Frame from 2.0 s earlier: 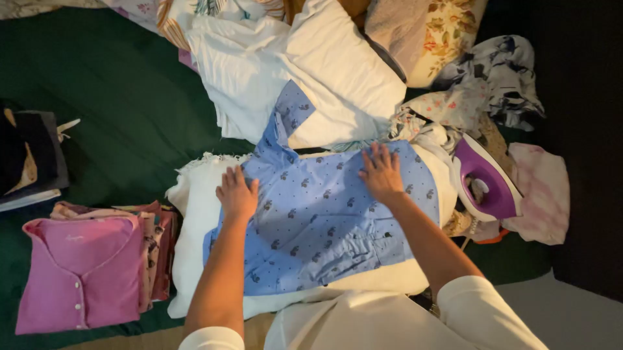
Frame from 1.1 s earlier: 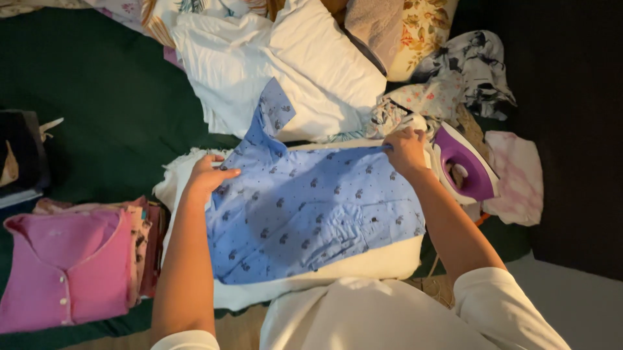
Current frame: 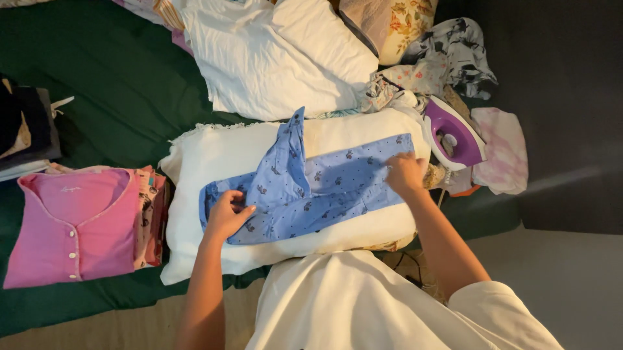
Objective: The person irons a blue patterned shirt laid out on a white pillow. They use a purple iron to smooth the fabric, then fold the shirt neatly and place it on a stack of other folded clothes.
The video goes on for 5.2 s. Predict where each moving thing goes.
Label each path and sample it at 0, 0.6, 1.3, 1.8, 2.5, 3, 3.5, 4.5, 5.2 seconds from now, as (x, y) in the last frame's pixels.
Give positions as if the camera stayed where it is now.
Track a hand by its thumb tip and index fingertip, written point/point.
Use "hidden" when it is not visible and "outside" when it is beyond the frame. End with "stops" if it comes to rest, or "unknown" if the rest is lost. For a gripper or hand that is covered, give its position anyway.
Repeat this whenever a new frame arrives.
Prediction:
left hand: (253, 208)/(241, 198) (250, 213)/(242, 201) (255, 211)/(251, 200) (254, 220)/(253, 214) (239, 212)/(245, 210) (243, 197)/(243, 193) (247, 186)/(245, 190) (224, 175)/(222, 177) (225, 179)/(221, 181)
right hand: (389, 173)/(383, 167) (333, 170)/(336, 174) (321, 161)/(344, 165) (371, 215)/(355, 204) (379, 204)/(382, 203) (373, 180)/(377, 178) (376, 168)/(375, 168) (331, 218)/(333, 211) (336, 194)/(339, 173)

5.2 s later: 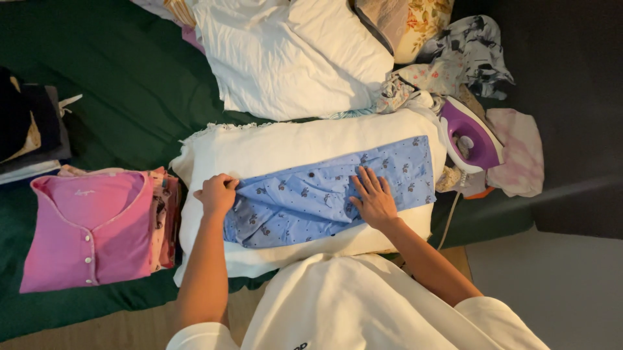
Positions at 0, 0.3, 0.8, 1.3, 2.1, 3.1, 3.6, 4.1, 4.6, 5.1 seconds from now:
purple and white iron: (470, 136) (470, 136) (470, 136) (470, 136) (486, 152) (390, 177) (390, 177) (408, 183) (430, 171) (448, 180)
left hand: (237, 182)/(233, 183) (291, 178)/(294, 178) (330, 212)/(325, 184) (376, 209)/(371, 185) (372, 199)/(370, 184) (369, 207)/(371, 193) stops
right hand: (350, 198)/(353, 177) (350, 199)/(355, 176) (388, 207)/(387, 184) (449, 175)/(451, 159) (487, 156)/(491, 142) (387, 173)/(378, 151) (388, 173)/(378, 153) (408, 182)/(399, 159) (430, 172)/(431, 151) (453, 183)/(460, 161)

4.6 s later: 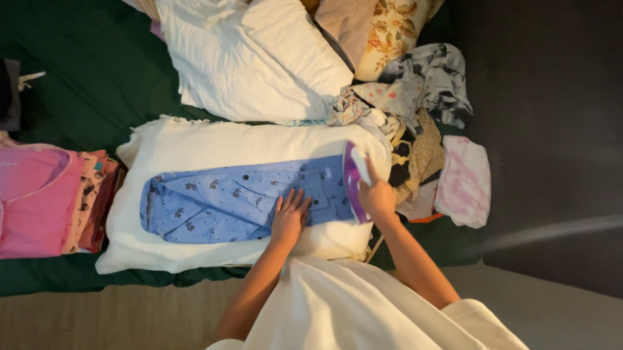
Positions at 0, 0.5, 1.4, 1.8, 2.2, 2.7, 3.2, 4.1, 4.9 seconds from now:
purple and white iron: (359, 181) (383, 193) (329, 183) (361, 183) (386, 186) (289, 192) (222, 193) (222, 191) (253, 204)
left hand: (306, 213)/(311, 198) (306, 211)/(311, 196) (321, 221)/(313, 198) (321, 222)/(315, 197) (318, 220)/(312, 197) (193, 187)/(189, 176) (182, 179)/(179, 178) (181, 179)/(179, 181) (177, 176)/(175, 181)
right hand: (360, 182)/(367, 161) (389, 198)/(400, 176) (330, 186)/(330, 160) (363, 187)/(371, 162) (384, 186)/(397, 164) (294, 205)/(294, 175) (220, 198)/(217, 176) (221, 201)/(218, 179) (255, 215)/(253, 191)

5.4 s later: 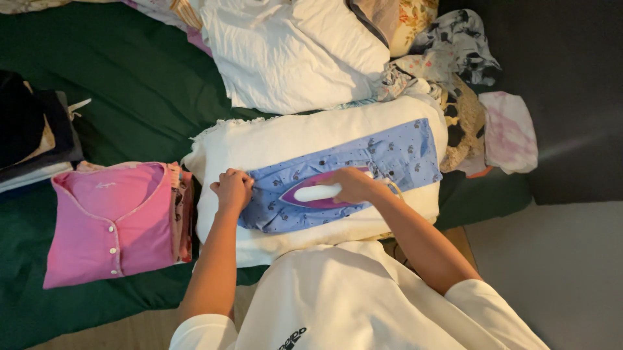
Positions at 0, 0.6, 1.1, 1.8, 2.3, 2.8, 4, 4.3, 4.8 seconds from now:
blue patterned shirt: (339, 176) (337, 177) (339, 177) (336, 175) (337, 177) (336, 176) (334, 175) (339, 178) (348, 185)
purple and white iron: (325, 192) (328, 178) (291, 176) (300, 167) (314, 181) (310, 176) (279, 188) (275, 185) (280, 194)
left hand: (254, 181)/(249, 184) (259, 182)/(251, 180) (258, 188)/(252, 188) (258, 187)/(252, 187) (258, 190)/(251, 189) (258, 189)/(251, 188) (244, 180)/(243, 179) (230, 185)/(246, 186) (234, 191)/(251, 192)
right hand: (332, 203)/(319, 184) (334, 187)/(328, 163) (293, 186)/(288, 161) (298, 167)/(297, 145) (317, 183)/(313, 158) (310, 173)/(306, 150) (279, 189)/(270, 165) (273, 190)/(267, 167) (282, 198)/(274, 175)

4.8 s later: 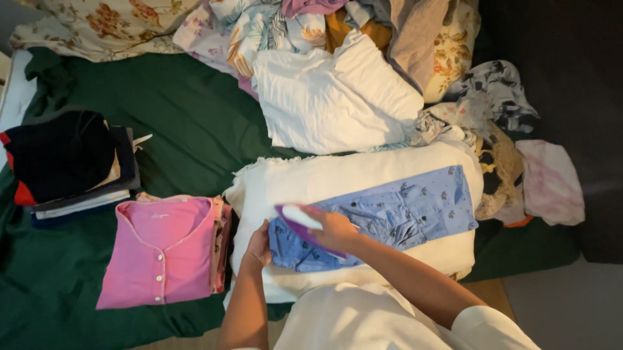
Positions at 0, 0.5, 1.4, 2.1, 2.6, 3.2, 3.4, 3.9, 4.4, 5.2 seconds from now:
purple and white iron: (309, 227) (315, 232) (321, 245) (338, 227) (410, 215) (410, 226) (409, 225) (387, 234) (336, 227) (358, 230)
left hand: (264, 221)/(280, 223) (272, 223)/(282, 227) (266, 217)/(272, 223) (261, 211)/(262, 208) (302, 233)/(287, 224) (317, 217)/(312, 218) (319, 213)/(318, 212) (315, 235)/(311, 231) (311, 239)/(313, 234) (304, 231)/(305, 226)
right hand: (310, 232)/(303, 209) (315, 239)/(306, 216) (323, 249)/(310, 226) (344, 232)/(339, 203) (410, 219)/(418, 193) (413, 230)/(411, 205) (411, 229)/(409, 205) (390, 236)/(384, 213) (334, 224)/(330, 204) (360, 235)/(363, 213)

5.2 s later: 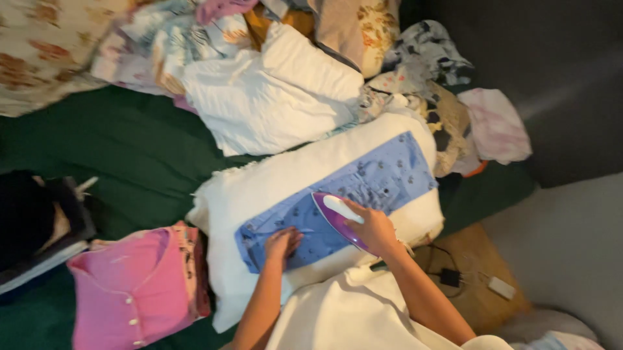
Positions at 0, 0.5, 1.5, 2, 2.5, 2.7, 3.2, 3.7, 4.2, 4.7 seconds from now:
purple and white iron: (345, 220) (354, 219) (347, 206) (344, 212) (341, 208) (343, 222) (350, 222) (347, 222) (345, 224) (334, 213)
left hand: (292, 234)/(292, 228) (304, 223)/(302, 219) (321, 228)/(316, 224) (322, 228)/(316, 224) (321, 228)/(318, 222) (320, 229)/(317, 222) (320, 230)/(318, 223) (319, 234)/(317, 226) (317, 232)/(317, 224) (315, 238)/(317, 235)
right hand: (347, 225)/(345, 202) (357, 225)/(356, 202) (345, 196)/(353, 180) (342, 206)/(347, 189) (338, 200)/(342, 183) (343, 218)/(346, 198) (351, 219)/(353, 200) (347, 219)/(351, 200) (347, 220)/(350, 202) (332, 205)/(337, 189)

